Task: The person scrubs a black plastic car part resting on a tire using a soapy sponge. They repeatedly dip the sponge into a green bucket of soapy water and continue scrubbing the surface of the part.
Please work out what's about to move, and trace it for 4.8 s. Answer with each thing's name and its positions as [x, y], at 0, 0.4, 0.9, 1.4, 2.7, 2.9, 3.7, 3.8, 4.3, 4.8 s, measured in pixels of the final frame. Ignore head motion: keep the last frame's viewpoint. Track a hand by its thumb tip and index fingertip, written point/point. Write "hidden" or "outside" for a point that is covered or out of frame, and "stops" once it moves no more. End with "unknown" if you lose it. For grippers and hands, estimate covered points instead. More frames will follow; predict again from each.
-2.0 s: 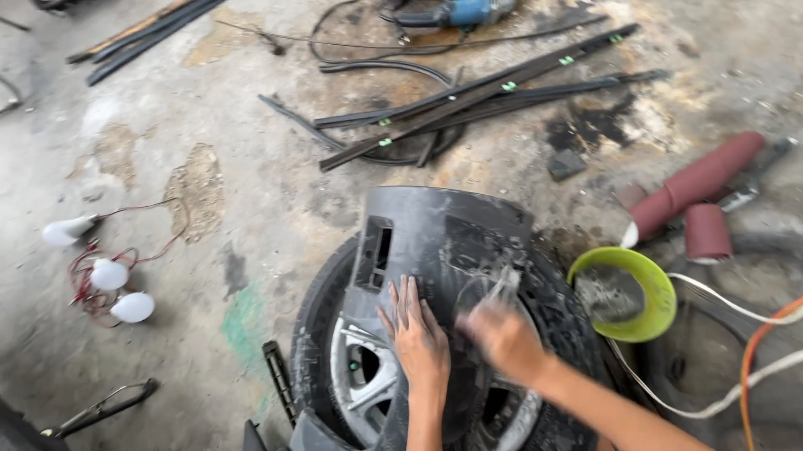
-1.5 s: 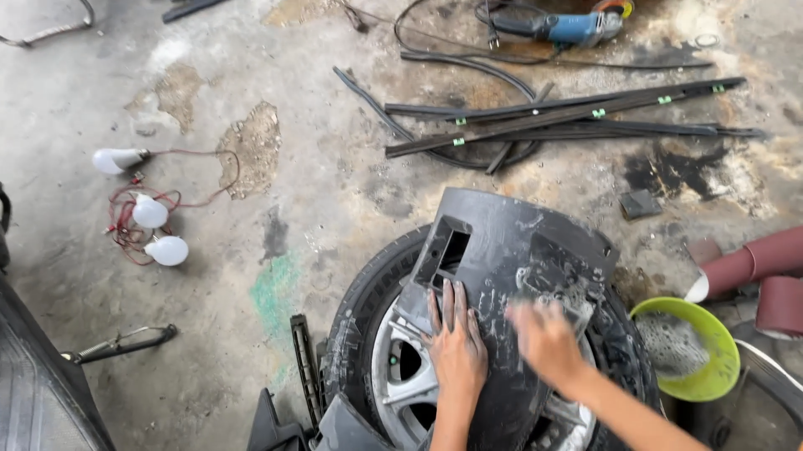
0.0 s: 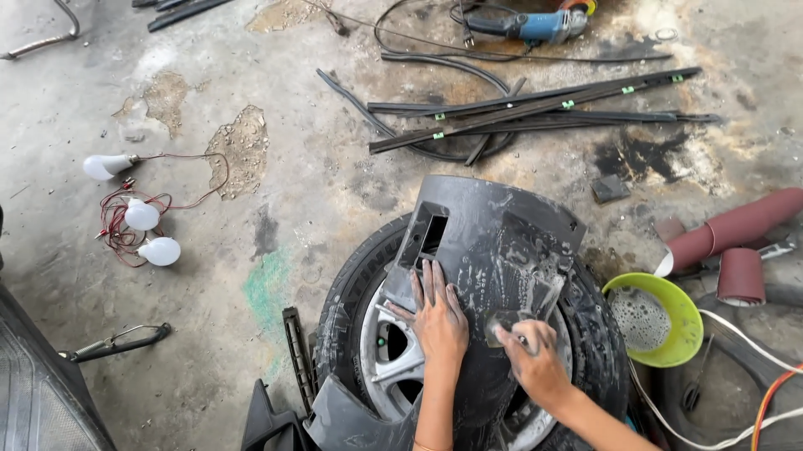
small gray sanding sponge: [503, 330] [500, 294] [490, 313] [507, 263] [499, 313] [506, 269] [497, 311] [503, 267] [502, 308] [500, 318]
left hand: [450, 287]/[436, 261] [449, 289]/[434, 264] [447, 291]/[433, 264] [448, 287]/[433, 261] [456, 275]/[443, 249] [455, 273]/[442, 246] [454, 263]/[439, 239] [449, 263]/[438, 238] [445, 258]/[433, 235] [444, 253]/[432, 232]
right hand: [507, 343]/[499, 327] [527, 312]/[495, 286] [508, 327]/[485, 302] [504, 280]/[503, 250] [516, 327]/[497, 301] [506, 286]/[502, 257] [503, 323]/[491, 302] [501, 283]/[499, 255] [513, 320]/[498, 303] [511, 335]/[498, 309]

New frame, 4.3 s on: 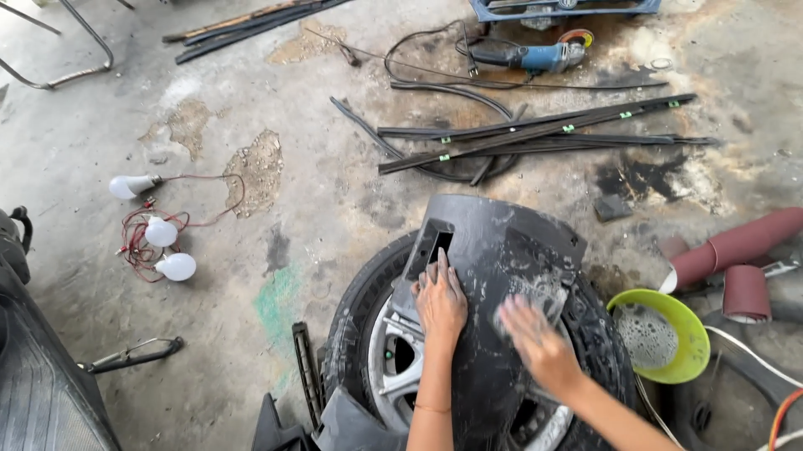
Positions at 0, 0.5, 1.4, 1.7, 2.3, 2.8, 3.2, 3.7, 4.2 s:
small gray sanding sponge: [508, 317] [506, 327] [538, 351] [547, 352] [612, 352] [628, 341] [542, 345] [552, 311] [546, 324]
left hand: [452, 270]/[441, 248] [451, 265]/[439, 245] [519, 307]/[529, 276] [526, 300]/[528, 266] [531, 376]/[552, 339] [554, 370]/[566, 332] [492, 350]/[471, 314] stops
right hand: [520, 329]/[504, 312] [517, 344]/[504, 318] [554, 379]/[549, 337] [553, 380]/[555, 336] [626, 366]/[614, 358] [638, 350]/[626, 353] [553, 379]/[555, 337] [544, 342]/[564, 307] [548, 343]/[550, 315]

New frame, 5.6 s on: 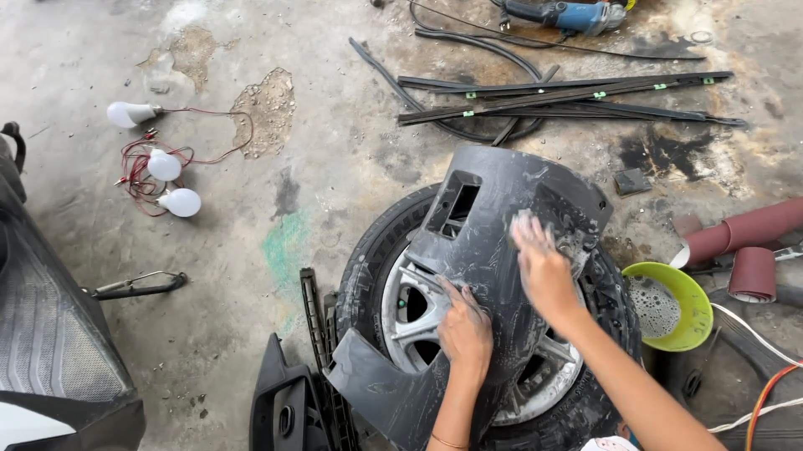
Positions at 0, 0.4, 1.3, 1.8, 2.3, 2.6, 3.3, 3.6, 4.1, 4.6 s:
small gray sanding sponge: [523, 229] [509, 274] [504, 264] [529, 223] [515, 251] [537, 235] [510, 285] [518, 287] [526, 282] [533, 230]
right hand: [530, 253]/[515, 222] [516, 290]/[506, 262] [515, 278]/[509, 252] [531, 246]/[520, 224] [520, 264]/[520, 236] [542, 254]/[536, 228] [513, 305]/[502, 281] [524, 310]/[512, 289] [529, 303]/[520, 277] [532, 249]/[522, 228]

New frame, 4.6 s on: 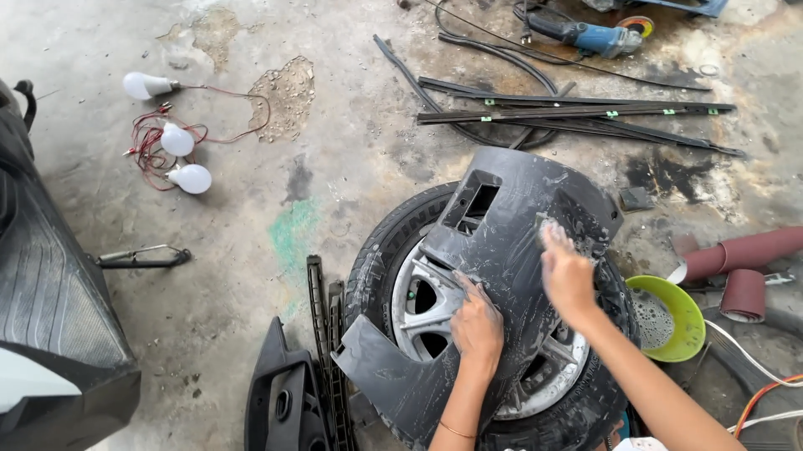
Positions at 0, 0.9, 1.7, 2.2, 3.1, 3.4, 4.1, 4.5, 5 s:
small gray sanding sponge: [551, 234] [554, 237] [561, 252] [567, 239] [545, 257] [559, 250] [564, 234] [580, 235] [561, 219]
right hand: [548, 252]/[540, 232] [539, 258]/[551, 224] [567, 269]/[555, 249] [574, 255]/[564, 233] [546, 277]/[535, 254] [558, 269]/[551, 249] [557, 256]/[559, 229] [570, 256]/[574, 232] [555, 240]/[556, 217]

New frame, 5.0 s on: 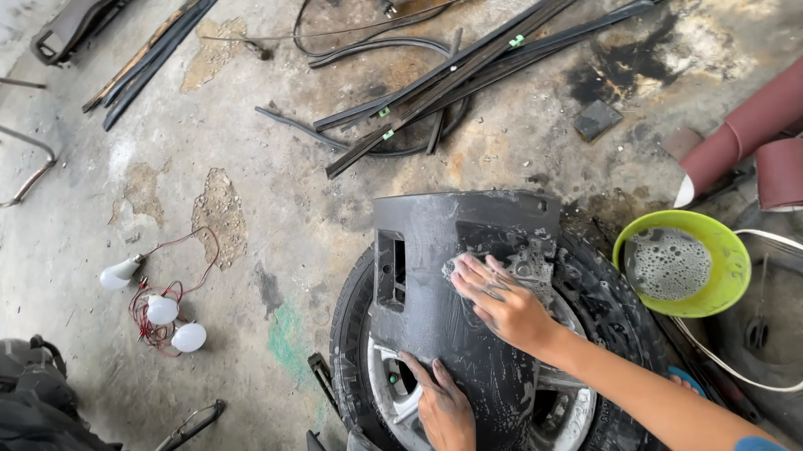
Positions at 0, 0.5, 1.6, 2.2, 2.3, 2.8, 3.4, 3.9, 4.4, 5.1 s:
small gray sanding sponge: [464, 272] [524, 289] [469, 272] [509, 304] [545, 314] [454, 374] [430, 410] [462, 292] [431, 404] [519, 294]
left hand: [439, 365]/[399, 353] [436, 367]/[399, 356] [437, 365]/[399, 354] [437, 366]/[399, 355] [435, 364]/[399, 352] [435, 367]/[418, 351] outside/[363, 413] outside/[366, 411] outside/[367, 409] [472, 369]/[443, 341]
right hand: [470, 298]/[455, 276] [529, 308]/[513, 291] [488, 287]/[461, 271] [533, 316]/[497, 310] [560, 336]/[537, 320] [490, 369]/[438, 384] [439, 421]/[412, 422] [476, 309]/[441, 281] [457, 403]/[408, 409] [521, 313]/[508, 286]

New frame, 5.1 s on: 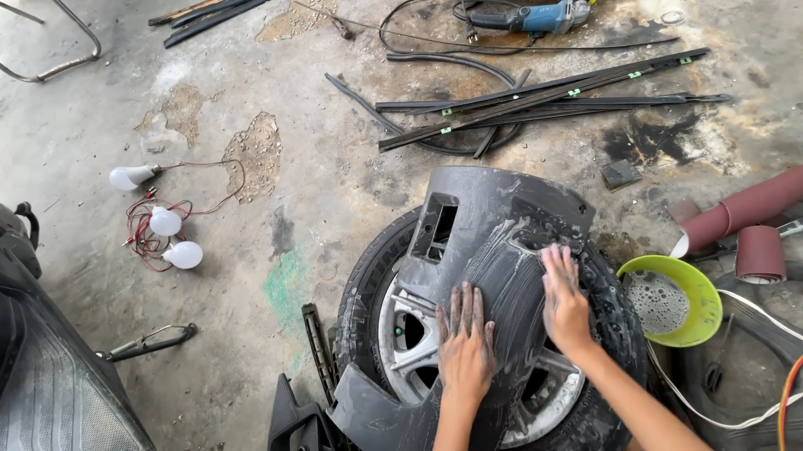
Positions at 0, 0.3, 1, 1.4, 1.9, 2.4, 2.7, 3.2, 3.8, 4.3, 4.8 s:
small gray sanding sponge: [555, 261] [546, 338] [618, 319] [599, 269] [608, 278] [564, 260] [551, 278] [549, 272] [550, 243] [558, 271] [548, 255]
left hand: [490, 323]/[476, 288] [537, 287]/[528, 247] [575, 302]/[580, 266] [554, 329]/[557, 288] [561, 301]/[555, 260] [523, 320]/[517, 281] [528, 319]/[520, 280] [529, 310]/[521, 272] stops
right hand: [549, 280]/[550, 250] [560, 376]/[546, 332] [632, 332]/[618, 308] [600, 289]/[601, 264] [630, 286]/[626, 275] [555, 285]/[559, 255] [562, 303]/[549, 279] [557, 301]/[548, 270] [555, 267]/[546, 234] [565, 296]/[553, 267] [556, 285]/[545, 252]

